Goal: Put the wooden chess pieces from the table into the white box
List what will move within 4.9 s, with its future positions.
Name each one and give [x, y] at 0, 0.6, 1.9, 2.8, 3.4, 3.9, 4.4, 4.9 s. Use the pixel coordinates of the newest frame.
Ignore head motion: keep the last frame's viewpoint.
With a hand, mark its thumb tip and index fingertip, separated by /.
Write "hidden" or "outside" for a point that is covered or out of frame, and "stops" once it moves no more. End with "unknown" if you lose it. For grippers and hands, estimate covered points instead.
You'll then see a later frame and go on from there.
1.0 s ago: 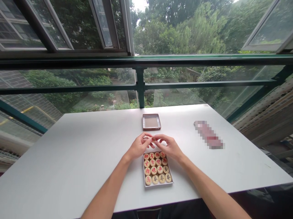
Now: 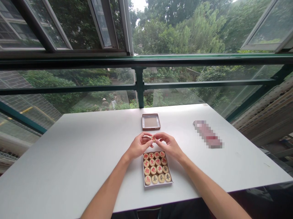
round wooden chess piece with red character: [153, 139] [153, 138] [155, 140] [155, 141] [156, 174] [154, 178] stops
left hand: [154, 141]/[153, 137] [155, 141]/[154, 137] [156, 143]/[157, 138] [154, 142]/[156, 139] [153, 144]/[156, 142] [153, 143]/[156, 143] [149, 137]/[151, 137] [145, 136]/[147, 134]
right hand: [155, 140]/[154, 137] [156, 141]/[154, 137] [157, 139]/[156, 139] [156, 140]/[158, 140] [158, 177]/[157, 178] [156, 179]/[157, 183] [160, 176]/[155, 177] [165, 177]/[154, 177]

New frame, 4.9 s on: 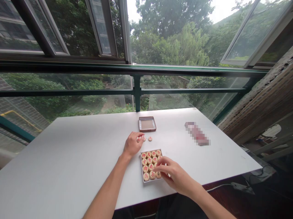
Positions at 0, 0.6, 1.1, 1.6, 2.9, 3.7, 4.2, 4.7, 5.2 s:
left hand: [143, 136]/[144, 135] [144, 140]/[146, 137] [147, 139]/[148, 138] [151, 139]/[150, 137] [150, 139]/[149, 136] [149, 138]/[149, 137] [151, 140]/[150, 137] stops
right hand: [162, 171]/[153, 172] [151, 139]/[150, 137] [152, 139]/[150, 134] [153, 141]/[150, 135] stops

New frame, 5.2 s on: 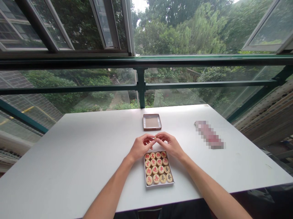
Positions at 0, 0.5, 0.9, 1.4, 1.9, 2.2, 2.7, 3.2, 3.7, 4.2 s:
round wooden chess piece with red character: [155, 138] [155, 138] [155, 138] [155, 139] [158, 140] [163, 143] [169, 168] [167, 169] stops
left hand: [156, 142]/[156, 138] [156, 142]/[155, 138] [156, 141]/[155, 138] [156, 142]/[156, 139] [148, 135]/[148, 135] stops
right hand: [157, 139]/[155, 137] [158, 139]/[155, 138] [157, 140]/[155, 137] [157, 140]/[155, 139] [159, 138]/[156, 137] [163, 143]/[162, 140] [170, 168]/[168, 167] [167, 168]/[168, 169] [168, 166]/[170, 170] [168, 165]/[170, 168]

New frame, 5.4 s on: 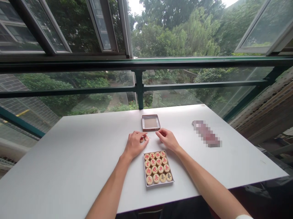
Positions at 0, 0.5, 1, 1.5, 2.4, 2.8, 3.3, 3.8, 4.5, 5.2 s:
round wooden chess piece with red character: [146, 138] [151, 138] [153, 138] stops
left hand: [147, 140]/[148, 134] [152, 140]/[153, 134] [154, 139]/[153, 138] [152, 136]/[152, 135] [153, 137]/[154, 137] [153, 137]/[154, 135] [154, 138]/[153, 137] [153, 138]/[153, 136] [153, 138]/[154, 137] [155, 140]/[154, 137]
right hand: [156, 132]/[158, 135] [155, 138]/[154, 136] [156, 138]/[154, 138] [155, 139]/[153, 135] stops

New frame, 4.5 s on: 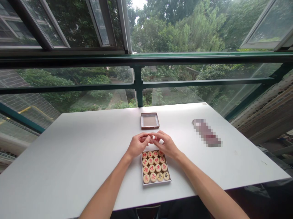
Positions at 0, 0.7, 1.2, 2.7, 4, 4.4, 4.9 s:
round wooden chess piece with red character: [151, 136] [152, 137] [151, 137] [152, 137] [160, 176] stops
left hand: [151, 137]/[152, 136] [153, 138]/[152, 136] [150, 136]/[152, 135] [152, 137]/[153, 136] [144, 133]/[146, 132] [142, 131]/[143, 131] [142, 138]/[141, 133]
right hand: [153, 140]/[149, 134] [153, 140]/[149, 134] [153, 140]/[149, 134] [153, 140]/[150, 134] [161, 175]/[161, 179] [164, 167]/[164, 171] [157, 129]/[157, 133]

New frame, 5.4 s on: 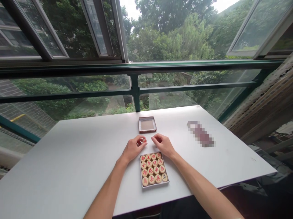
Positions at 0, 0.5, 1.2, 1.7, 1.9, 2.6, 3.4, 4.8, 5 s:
round wooden chess piece with red character: [144, 141] [148, 141] [148, 140] [148, 140] [148, 140] [151, 140] [162, 153] [164, 176] [164, 177]
right hand: [153, 137]/[153, 141] [151, 141]/[149, 142] [150, 142]/[148, 139] [150, 142]/[148, 138] [150, 142]/[149, 138] [151, 141]/[150, 139] [162, 154]/[162, 152] [162, 172]/[165, 177] [163, 171]/[166, 177]

